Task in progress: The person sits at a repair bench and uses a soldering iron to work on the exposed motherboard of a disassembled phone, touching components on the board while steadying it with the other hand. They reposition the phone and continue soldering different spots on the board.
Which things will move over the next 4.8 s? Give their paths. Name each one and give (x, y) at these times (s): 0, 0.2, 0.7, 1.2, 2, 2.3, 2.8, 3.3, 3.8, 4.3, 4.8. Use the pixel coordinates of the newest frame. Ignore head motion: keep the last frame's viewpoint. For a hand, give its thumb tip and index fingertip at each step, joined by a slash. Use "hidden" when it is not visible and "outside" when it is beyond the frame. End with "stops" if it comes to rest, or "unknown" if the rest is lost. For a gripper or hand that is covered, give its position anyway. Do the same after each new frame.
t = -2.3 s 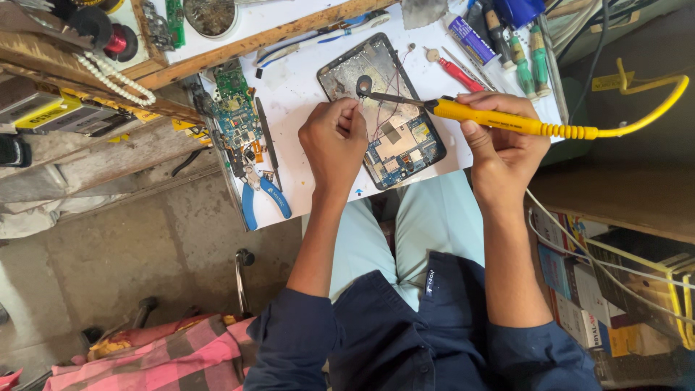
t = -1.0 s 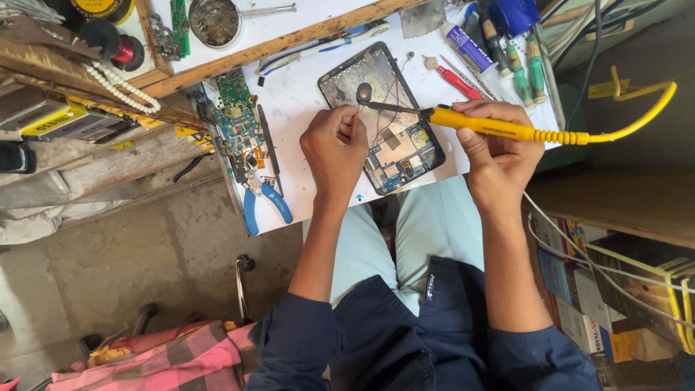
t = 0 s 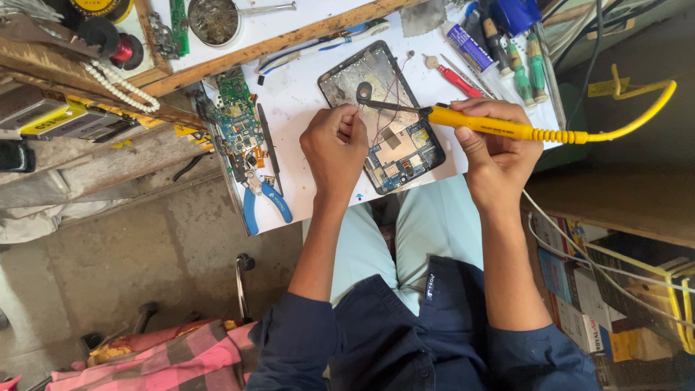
yellow soldering iron: (476, 124) (476, 124) (479, 124) (480, 124) (480, 123) (479, 123) (481, 123) (500, 123) (524, 128) (571, 114) (578, 115)
left hand: (357, 117)/(357, 110) (357, 117)/(357, 109) (357, 117)/(357, 110) (358, 116)/(358, 109) (357, 116)/(357, 109) (358, 116)/(358, 110) (358, 117)/(357, 110) (357, 122)/(356, 112) (361, 129)/(359, 120) (364, 133)/(362, 124) (365, 137)/(362, 126)
right hand: (453, 126)/(474, 111) (455, 126)/(475, 111) (457, 125)/(477, 111) (458, 126)/(477, 111) (457, 126)/(479, 111) (458, 126)/(479, 111) (458, 125)/(481, 110) (477, 127)/(500, 112) (514, 133)/(534, 123) (576, 121)/(592, 116) (579, 121)/(594, 120)

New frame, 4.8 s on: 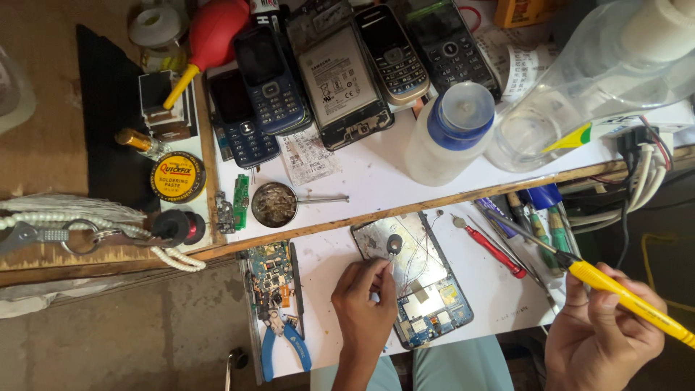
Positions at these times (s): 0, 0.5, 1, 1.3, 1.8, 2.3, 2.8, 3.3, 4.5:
yellow soldering iron: (603, 282) (571, 285) (550, 288) (551, 288) (566, 294) (582, 302) (596, 296) (602, 295) (595, 310)
left hand: (387, 270)/(386, 261) (388, 269)/(387, 261) (389, 263)/(389, 260) (386, 261)/(386, 258) (385, 253)/(376, 256) (388, 253)/(386, 254) (366, 246)/(360, 263) (364, 245)/(361, 262) (391, 323)/(391, 209)
right hand: (605, 290)/(619, 289) (573, 291)/(585, 286) (541, 289)/(553, 281) (542, 289)/(557, 279) (563, 296)/(576, 284) (579, 304)/(592, 290) (607, 304)/(608, 288) (632, 299)/(617, 289) (620, 318)/(609, 305)

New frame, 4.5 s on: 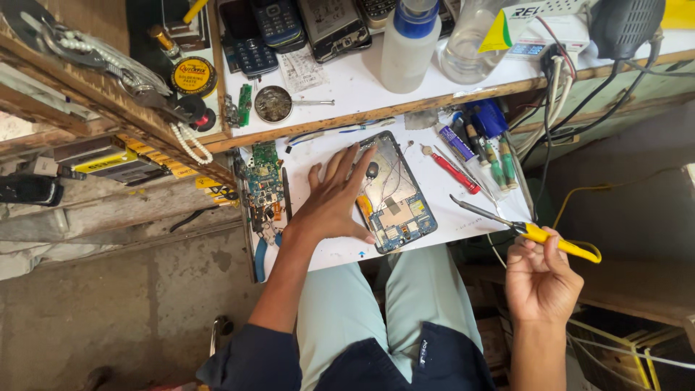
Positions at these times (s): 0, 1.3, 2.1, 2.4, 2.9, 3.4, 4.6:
yellow soldering iron: (539, 235) (539, 240) (535, 235) (538, 237) (536, 236) (536, 236) (518, 231)
disassembled phone with exposed motherboard: (390, 193) (375, 215) (374, 214) (374, 214) (374, 214) (374, 215) (369, 219)
left hand: (368, 250)/(369, 148) (368, 204)/(363, 202) (367, 215)/(357, 201) (381, 204)/(387, 189) (376, 210)/(381, 192) (389, 195)/(389, 190) (371, 195)/(376, 182)
right hand: (558, 238)/(550, 230) (557, 243)/(548, 235) (553, 239)/(545, 231) (556, 240)/(548, 231) (555, 240)/(546, 232) (555, 240)/(545, 231) (533, 233)/(530, 224)

